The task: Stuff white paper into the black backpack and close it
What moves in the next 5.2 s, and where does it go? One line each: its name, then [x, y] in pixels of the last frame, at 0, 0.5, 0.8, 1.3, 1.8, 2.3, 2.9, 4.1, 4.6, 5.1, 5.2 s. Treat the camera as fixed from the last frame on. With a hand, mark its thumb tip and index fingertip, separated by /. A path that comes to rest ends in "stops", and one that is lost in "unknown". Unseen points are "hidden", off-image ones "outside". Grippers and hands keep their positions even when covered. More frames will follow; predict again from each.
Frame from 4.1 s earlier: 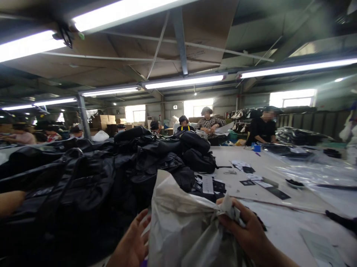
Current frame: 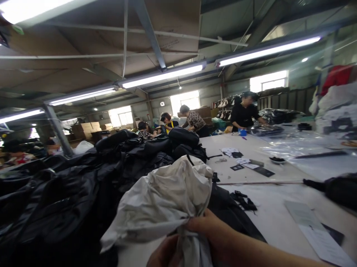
crumpled white paper: [170, 204] [172, 208] [195, 167] [197, 174] [200, 174] [187, 183] [172, 204] [179, 215] [175, 218] [173, 220] [168, 218]
black backpack with buckled pockets: [231, 219] [231, 219] [210, 234] [204, 233] [206, 235] [206, 230] [201, 226] [204, 223] [196, 221] [191, 216] [190, 216]
right hand: [188, 228]/[179, 213] [188, 218]/[181, 209] [191, 181]/[192, 177] [195, 185]/[195, 182] [199, 185]/[200, 180] [188, 196]/[189, 193] [178, 220]/[175, 212] [188, 260]/[190, 248] [185, 250]/[191, 251] [183, 250]/[188, 251] [180, 235]/[181, 234]

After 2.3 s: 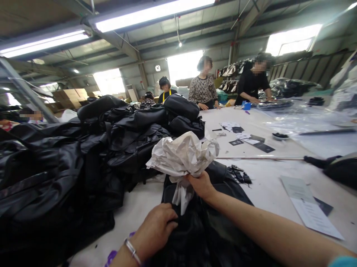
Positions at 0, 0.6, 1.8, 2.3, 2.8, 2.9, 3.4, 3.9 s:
crumpled white paper: [183, 159] [164, 183] [172, 192] [167, 196] [165, 198] [159, 197] [179, 198] [184, 207]
black backpack with buckled pockets: [206, 222] [202, 226] [204, 216] [194, 214] [188, 209] [187, 210] [193, 213] [196, 211]
left hand: [175, 223]/[177, 224] [172, 220]/[177, 221] [170, 223]/[173, 215] [167, 216]/[169, 220] [168, 219]/[170, 224] [168, 220]/[172, 222] [169, 221]/[171, 225] [173, 217]/[171, 221]
right hand: [183, 174]/[184, 169] [171, 200]/[168, 190] [181, 237]/[182, 223] [178, 230]/[184, 226] [175, 232]/[180, 229] [173, 217]/[173, 213] [175, 250]/[161, 217] [185, 210]/[180, 197]

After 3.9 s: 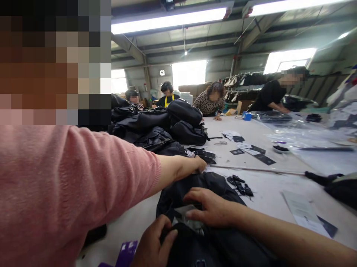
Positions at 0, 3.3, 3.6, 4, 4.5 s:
black backpack with buckled pockets: [206, 226] hidden [197, 255] [207, 250] [210, 245]

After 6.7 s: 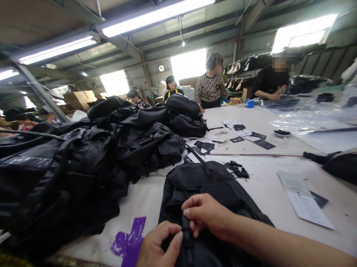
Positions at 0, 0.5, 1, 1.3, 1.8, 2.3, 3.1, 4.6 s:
black backpack with buckled pockets: [209, 221] [205, 220] [199, 221] [198, 220] [200, 219] [201, 221] [202, 223] [203, 218]
left hand: [183, 232]/[185, 238] [180, 227]/[182, 238] [180, 228]/[183, 241] [184, 231]/[185, 242] [184, 231]/[185, 240] [187, 232]/[185, 241] [185, 233]/[184, 242] [179, 246]/[186, 245]
right hand: [183, 215]/[183, 211] [189, 253]/[184, 232] [184, 213]/[190, 226] [186, 196]/[191, 209] [187, 197]/[189, 211] [187, 197]/[190, 211] [193, 203]/[195, 216] [189, 249]/[201, 253]

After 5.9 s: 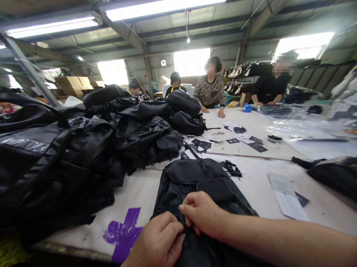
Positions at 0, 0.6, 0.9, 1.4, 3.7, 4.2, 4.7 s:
black backpack with buckled pockets: [201, 215] [201, 216] [201, 217] [201, 216] [199, 206] [202, 205] [197, 204]
left hand: [178, 233]/[184, 236] [177, 226]/[182, 231] [177, 230]/[183, 236] [178, 237]/[184, 243] unknown
right hand: [182, 208]/[183, 215] [188, 213]/[189, 213] [189, 219]/[184, 222] [188, 226]/[183, 229] [194, 209]/[191, 212] [228, 181]/[224, 179] [234, 193]/[231, 193]

